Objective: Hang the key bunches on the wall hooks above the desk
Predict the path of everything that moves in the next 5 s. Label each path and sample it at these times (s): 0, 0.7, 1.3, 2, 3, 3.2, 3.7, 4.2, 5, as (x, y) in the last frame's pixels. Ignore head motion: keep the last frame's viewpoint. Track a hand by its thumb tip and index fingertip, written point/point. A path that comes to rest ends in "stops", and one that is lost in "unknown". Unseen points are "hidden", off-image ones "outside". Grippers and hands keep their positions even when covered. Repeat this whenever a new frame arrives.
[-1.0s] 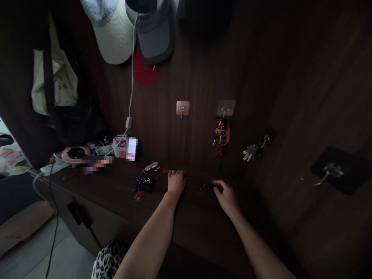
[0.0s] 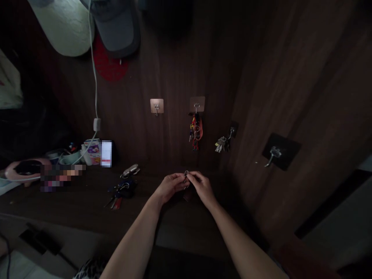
keychain with red charm: (187, 186) (177, 182) (154, 135) (157, 128) (158, 131) stops
black car key bunch: (129, 187) (129, 187) (129, 187) (129, 187) (129, 187) (129, 187) (129, 187) (128, 189) (158, 189)
left hand: (184, 177)/(186, 177) (179, 172)/(180, 171) (154, 125)/(151, 124) (158, 123)/(154, 121) (156, 165)/(154, 162) (156, 177)/(158, 171) (154, 181)/(151, 175) (156, 182)/(153, 177) (154, 175)/(159, 171)

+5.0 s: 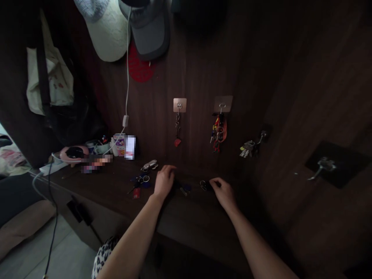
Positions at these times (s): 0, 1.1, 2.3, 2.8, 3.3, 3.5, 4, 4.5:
small key bunch with blue fob: (185, 189) (185, 189) hidden (178, 176) (175, 139) (177, 130) (178, 125) (179, 124)
black car key bunch: (176, 186) (182, 188) (172, 176) (178, 179) stops
left hand: (172, 172)/(177, 169) (180, 180)/(180, 176) (190, 191)/(190, 192) (182, 166)/(180, 167) (177, 132)/(175, 130) (176, 122)/(175, 120) (179, 118)/(177, 117) (178, 128)/(175, 126)

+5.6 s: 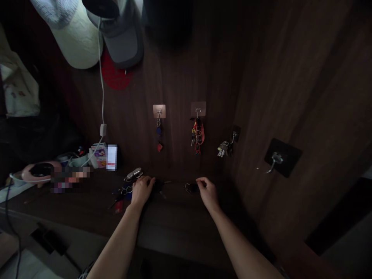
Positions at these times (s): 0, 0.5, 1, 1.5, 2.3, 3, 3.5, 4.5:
black car key bunch: (159, 187) (166, 188) (174, 194) (172, 198) (172, 198) (172, 198) (173, 196) (204, 197)
silver key bunch: (134, 174) (134, 174) (134, 174) (131, 174) (179, 185) (179, 185) (179, 189) (210, 188)
key bunch with red tag: (119, 205) (119, 205) (119, 205) (119, 205) (119, 205) (139, 189) (145, 188) (156, 187)
large keyring with blue fob: (128, 191) (128, 191) (128, 191) (128, 191) (128, 191) (162, 185) (159, 183) (167, 193)
left hand: (154, 179)/(153, 182) (162, 187)/(163, 188) (167, 192)/(173, 192) (149, 183)/(150, 175) (169, 189)/(176, 184) (159, 188)/(166, 179) (156, 186)/(157, 182) (154, 183)/(157, 182)
right hand: (199, 181)/(196, 182) (198, 183)/(195, 182) (206, 186)/(201, 178) (203, 182)/(199, 179) (202, 183)/(198, 179) (201, 182)/(195, 179) (183, 193)/(178, 185) (175, 196)/(170, 196)

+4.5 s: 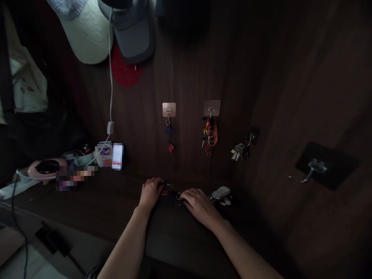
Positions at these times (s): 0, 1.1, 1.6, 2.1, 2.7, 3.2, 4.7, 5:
blue fob with metal clasp: hidden (178, 188) (181, 190) (181, 189) (164, 134) (167, 130) (169, 135) (169, 135)
left hand: (162, 186)/(165, 184) (180, 179)/(178, 183) (184, 182)/(187, 185) (185, 182)/(183, 186) (166, 127)/(165, 131) (168, 122)/(167, 126) (176, 187)/(177, 183) (178, 190)/(179, 189)
right hand: (186, 202)/(180, 201) (189, 187)/(186, 188) (193, 183)/(190, 184) (197, 180)/(194, 181) (195, 183)/(191, 184) (196, 182)/(191, 182) (197, 183)/(194, 185) (196, 187)/(191, 187)

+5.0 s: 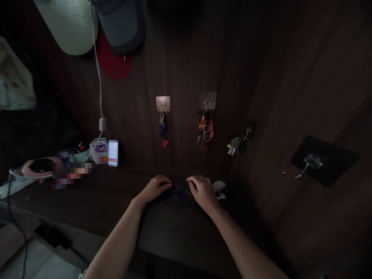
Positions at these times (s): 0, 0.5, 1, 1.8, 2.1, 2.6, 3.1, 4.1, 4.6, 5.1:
key bunch with red tag: hidden (163, 185) (161, 184) hidden hidden hidden hidden (161, 131) (164, 124) (164, 132)
large keyring with blue fob: (177, 192) (177, 192) (183, 187) (191, 180) (187, 179) (182, 185) (166, 174) (162, 182) stops
left hand: (173, 186)/(173, 185) (164, 171)/(164, 173) (157, 166)/(157, 170) (159, 170)/(161, 170) (163, 173)/(165, 173) (179, 183)/(180, 182) (164, 168)/(165, 170) (160, 124)/(156, 120) (164, 117)/(161, 114) (163, 124)/(160, 121)
right hand: (191, 182)/(186, 182) (182, 194)/(175, 191) (181, 194)/(181, 197) (196, 175)/(195, 176) (193, 176)/(191, 174) (187, 180)/(184, 179) (200, 184)/(198, 185) stops

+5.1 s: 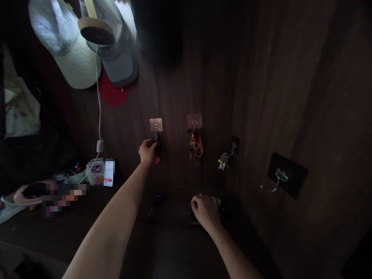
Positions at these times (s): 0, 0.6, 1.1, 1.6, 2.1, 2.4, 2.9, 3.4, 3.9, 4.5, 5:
large keyring with blue fob: (158, 201) (158, 201) (158, 201) (158, 202) (157, 203) (166, 209) (173, 210) (175, 211) (174, 210) (157, 191) (152, 164)
left hand: (156, 143)/(154, 141) (151, 178)/(149, 176) (152, 191)/(152, 191) (156, 200)/(160, 198) (159, 193)/(160, 193) (168, 199)/(166, 200) (173, 204)/(171, 205) (174, 205)/(179, 204) (175, 207)/(175, 205) (159, 187)/(156, 185) (153, 159)/(150, 159)
right hand: (195, 202)/(193, 205) (195, 202)/(193, 205) (194, 202)/(192, 205) (193, 203)/(191, 205) (191, 202)/(190, 204) (181, 200)/(180, 201) (176, 205)/(175, 207) (180, 199)/(176, 199) (180, 198)/(176, 198) (184, 202)/(179, 202) (184, 203)/(178, 205)

